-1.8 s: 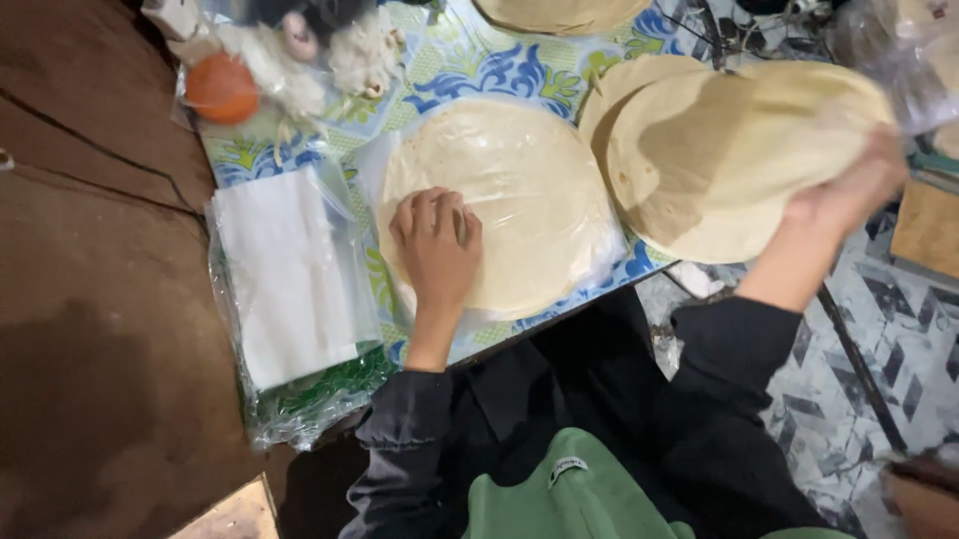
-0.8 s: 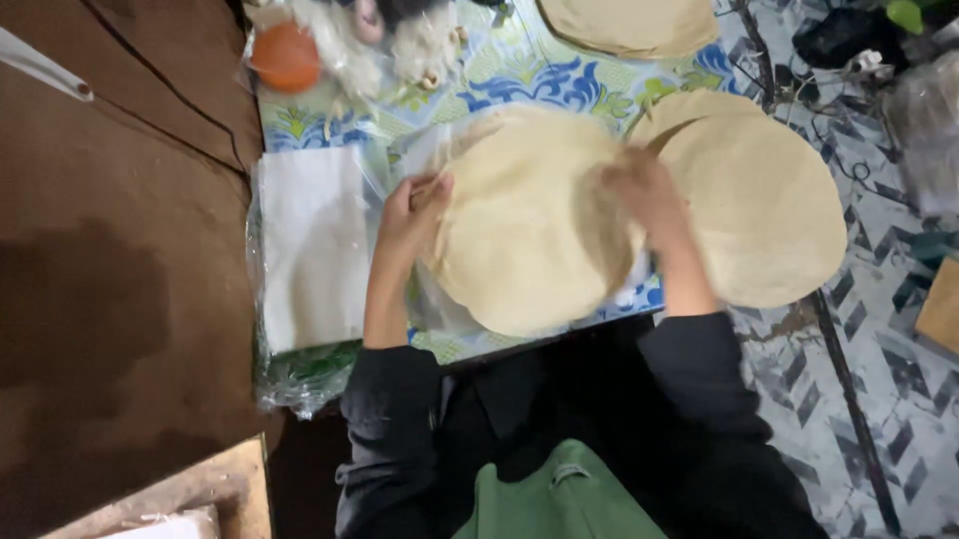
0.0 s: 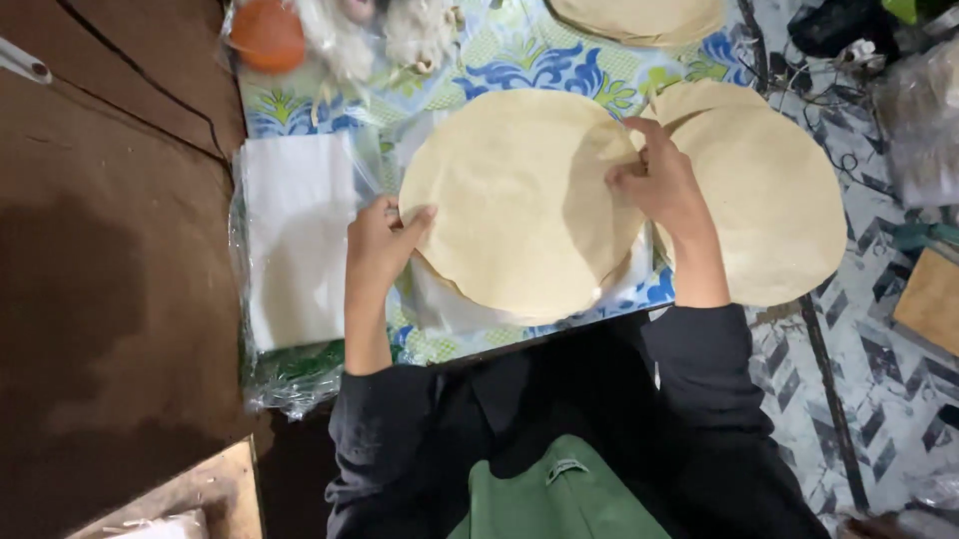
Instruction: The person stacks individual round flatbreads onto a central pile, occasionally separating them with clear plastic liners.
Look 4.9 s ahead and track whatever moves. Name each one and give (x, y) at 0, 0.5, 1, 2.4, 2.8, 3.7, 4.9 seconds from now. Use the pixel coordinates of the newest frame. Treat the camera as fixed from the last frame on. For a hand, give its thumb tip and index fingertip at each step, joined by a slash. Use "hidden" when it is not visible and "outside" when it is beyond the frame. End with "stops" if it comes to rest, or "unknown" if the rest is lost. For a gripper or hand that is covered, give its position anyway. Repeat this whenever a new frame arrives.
clear plastic liner: (318, 232) (318, 232) (341, 243) (539, 172) (535, 181) (515, 213) (525, 218)
left hand: (432, 206)/(408, 205) (331, 268)/(285, 259) (384, 280)/(377, 263) (482, 219)/(467, 223) (438, 184)/(408, 177) (462, 291)/(411, 245) (526, 199)/(457, 146)
right hand: (613, 178)/(628, 125) (589, 184)/(595, 134) (524, 212)/(514, 182) (635, 166)/(617, 129) (639, 179)/(648, 140) (625, 260)/(622, 215) (653, 174)/(694, 142)

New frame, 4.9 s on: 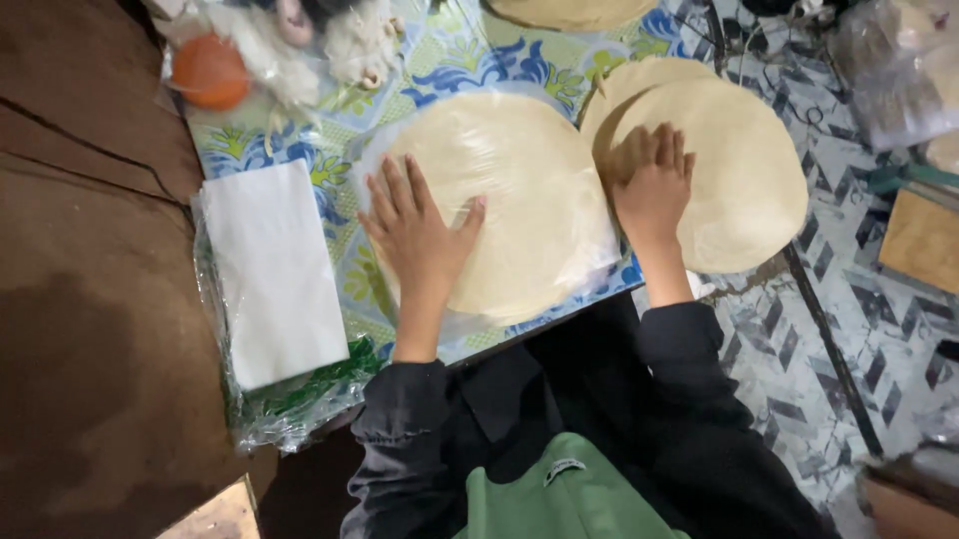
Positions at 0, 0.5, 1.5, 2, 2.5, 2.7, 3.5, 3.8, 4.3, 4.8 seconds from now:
plain round flatbread: (712, 175) (713, 181) (760, 188) (711, 205) (621, 236) (560, 256) (462, 219) (465, 215) (459, 221) (450, 242)
left hand: (482, 201)/(405, 156) (474, 200)/(407, 159) (475, 206)/(409, 163) (467, 205)/(401, 164) (463, 221)/(425, 171) (407, 237)/(448, 214) (388, 216)/(376, 201) (390, 217)/(376, 211) (396, 244)/(377, 246) (308, 298)/(266, 295)
right hand: (609, 161)/(644, 124) (626, 160)/(640, 155) (832, 218)/(831, 205) unknown

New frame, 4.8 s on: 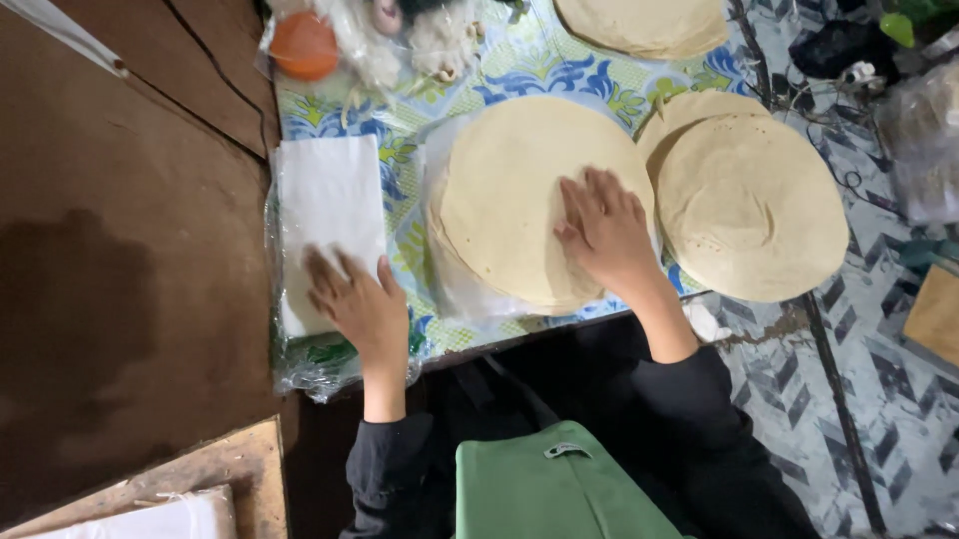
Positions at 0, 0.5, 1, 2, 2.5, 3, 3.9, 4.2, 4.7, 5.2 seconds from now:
clear plastic liner: (333, 232) (342, 233) (356, 235) (375, 229) (525, 205) (535, 215) (547, 189) (542, 199) (534, 209) (531, 205)
left hand: (386, 262)/(349, 255) (392, 260)/(374, 255) (395, 276)/(311, 253) (372, 273)/(363, 245) (398, 270)/(371, 243) (473, 238)/(461, 222) (458, 186)/(457, 202) (459, 196)/(457, 219) (467, 269)/(467, 276) (451, 278)/(438, 258)
right hand: (564, 226)/(574, 172) (563, 228)/(570, 182) (436, 270)/(428, 243) (440, 251)/(429, 209) (614, 159)/(613, 112) (631, 190)/(625, 138) (636, 157)/(649, 103) (639, 165)/(679, 117) (639, 240)/(641, 201) (645, 234)/(638, 198)

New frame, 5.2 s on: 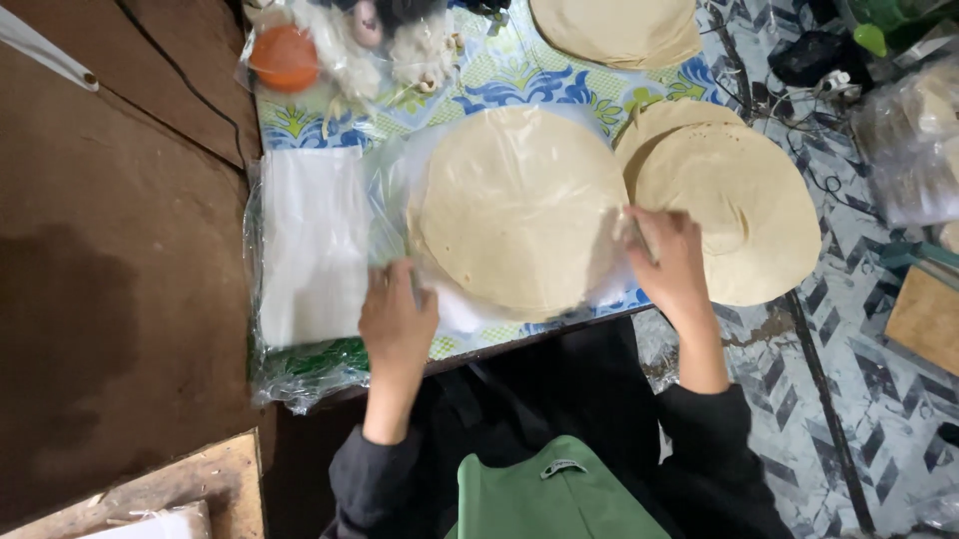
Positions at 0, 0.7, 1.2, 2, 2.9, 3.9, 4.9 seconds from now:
round flatbread with brown spots: (728, 213) (728, 213) (728, 213) (728, 213) (728, 213) (728, 213) (749, 219)
left hand: (435, 286)/(423, 266) (519, 209)/(449, 156) (516, 207)/(454, 157) (516, 209)/(455, 159) (518, 208)/(460, 158) (642, 239)/(644, 219) (668, 227)/(659, 222)
right hand: (630, 242)/(623, 206) (584, 183)/(608, 147) (651, 234)/(675, 188) (669, 239)/(676, 219) (682, 219)/(687, 210) (680, 232)/(681, 223) (680, 240)/(681, 231)

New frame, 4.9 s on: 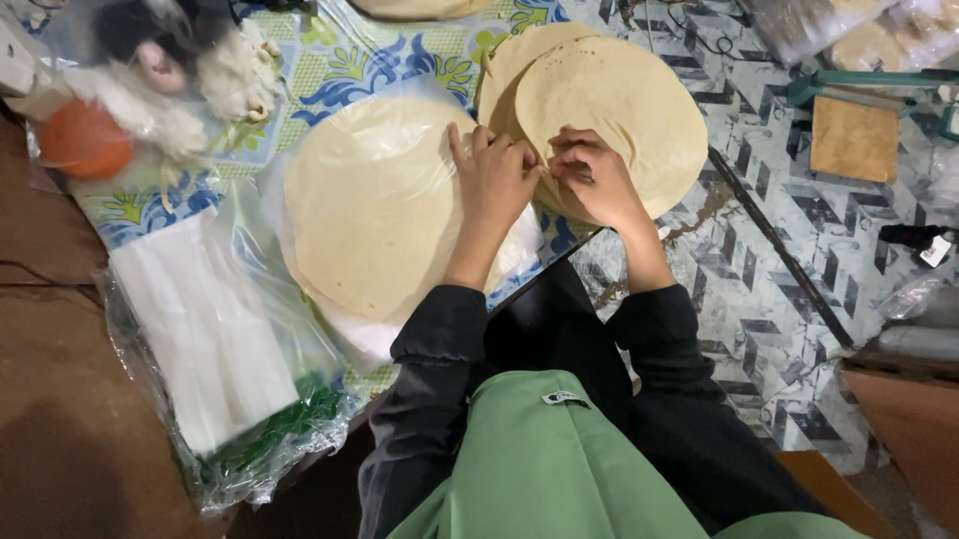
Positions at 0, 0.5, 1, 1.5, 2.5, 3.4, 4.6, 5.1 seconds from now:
round flatbread with brown spots: (613, 129) (614, 128) (615, 126) (605, 131) (618, 128) (730, 270) (376, 221) (357, 236)
left hand: (541, 169)/(529, 167) (539, 163)/(529, 165) (535, 168)/(526, 172) (530, 168)/(516, 158) (528, 176)/(514, 144) (591, 261)/(560, 136) (300, 232)/(273, 239) (253, 357)/(196, 365)
right hand: (558, 176)/(555, 166) (555, 171)/(556, 163) (568, 163)/(564, 159) (555, 176)/(554, 161) (610, 99)/(610, 96) (797, 105)/(789, 104) (460, 149)/(475, 138) (488, 189)/(487, 127)

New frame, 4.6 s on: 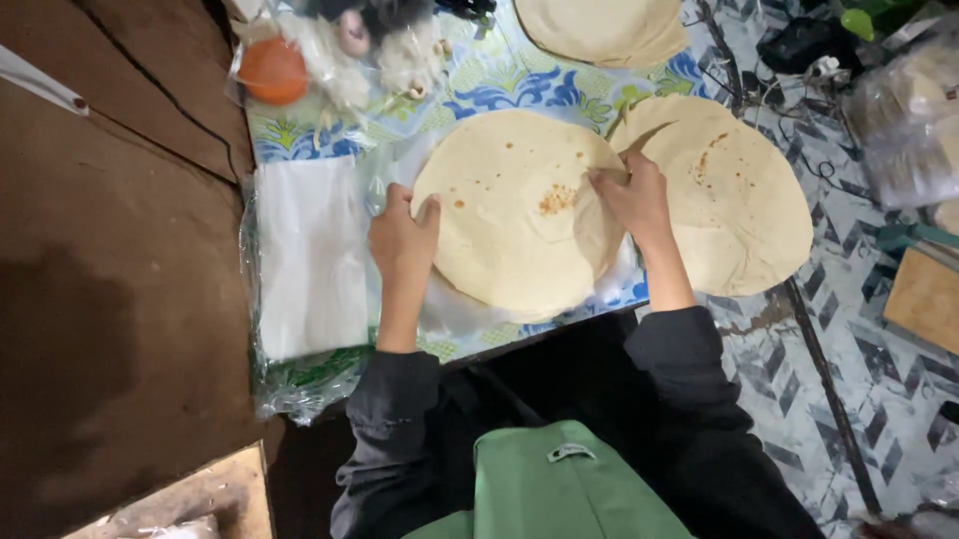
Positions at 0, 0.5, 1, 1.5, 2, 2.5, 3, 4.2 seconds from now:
clear plastic liner: (345, 252) (341, 260) (465, 183) (524, 236) (516, 184) (515, 212) stops
left hand: (437, 199)/(412, 197) (352, 290)/(308, 279) (520, 324)/(501, 269) (492, 288)/(483, 252) (444, 175)/(439, 177) (437, 244)/(404, 228) (441, 282)/(413, 275) (414, 193)/(389, 176)
right hand: (596, 178)/(612, 173) (618, 219)/(639, 166) (505, 274)/(485, 230) (595, 223)/(561, 228) (584, 179)/(617, 119) (611, 219)/(639, 155) (619, 243)/(642, 182) (622, 157)/(636, 118)

